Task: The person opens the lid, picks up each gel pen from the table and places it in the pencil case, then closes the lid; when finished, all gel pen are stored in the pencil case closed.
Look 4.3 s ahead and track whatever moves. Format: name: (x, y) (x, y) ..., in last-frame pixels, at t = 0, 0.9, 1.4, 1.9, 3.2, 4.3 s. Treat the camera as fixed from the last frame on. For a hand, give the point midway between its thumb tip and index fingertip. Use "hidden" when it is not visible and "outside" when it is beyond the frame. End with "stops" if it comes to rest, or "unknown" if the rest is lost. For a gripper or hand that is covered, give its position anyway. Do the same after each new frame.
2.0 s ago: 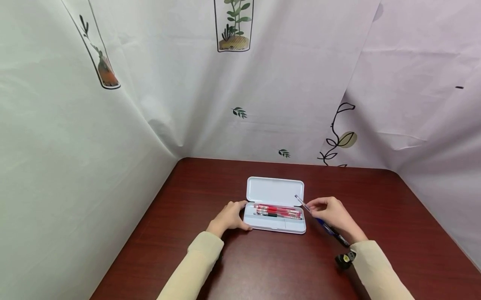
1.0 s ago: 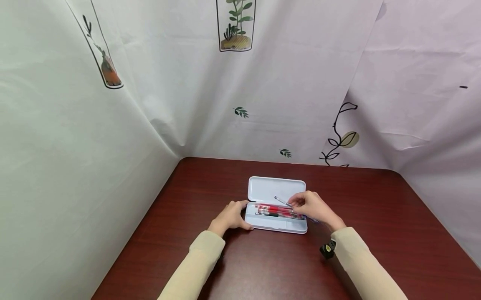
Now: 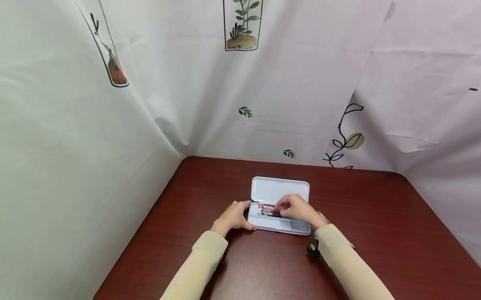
right hand: (276, 213) (281, 213) (288, 211) (295, 212) (319, 219) (330, 228)

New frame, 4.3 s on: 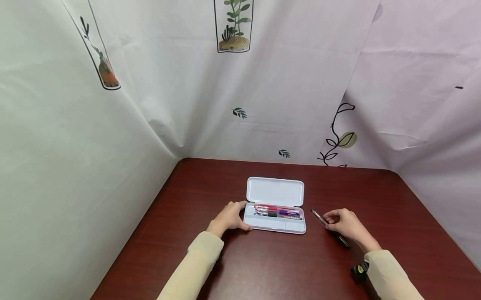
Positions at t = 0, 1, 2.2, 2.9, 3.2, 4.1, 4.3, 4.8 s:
black gel pen: (331, 228) (329, 223) (306, 214) (290, 212) (282, 212) (276, 211) stops
right hand: (324, 226) (322, 221) (299, 214) (285, 215) (281, 214) (273, 212) (273, 210) (277, 203)

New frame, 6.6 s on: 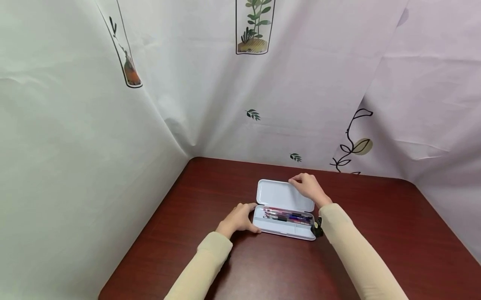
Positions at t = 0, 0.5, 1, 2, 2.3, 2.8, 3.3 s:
white pencil case lid: (286, 195) (286, 197) (285, 202) (285, 214) (285, 218) stops
right hand: (288, 182) (285, 188) (284, 200) (281, 223) (280, 227) (280, 229) (281, 232)

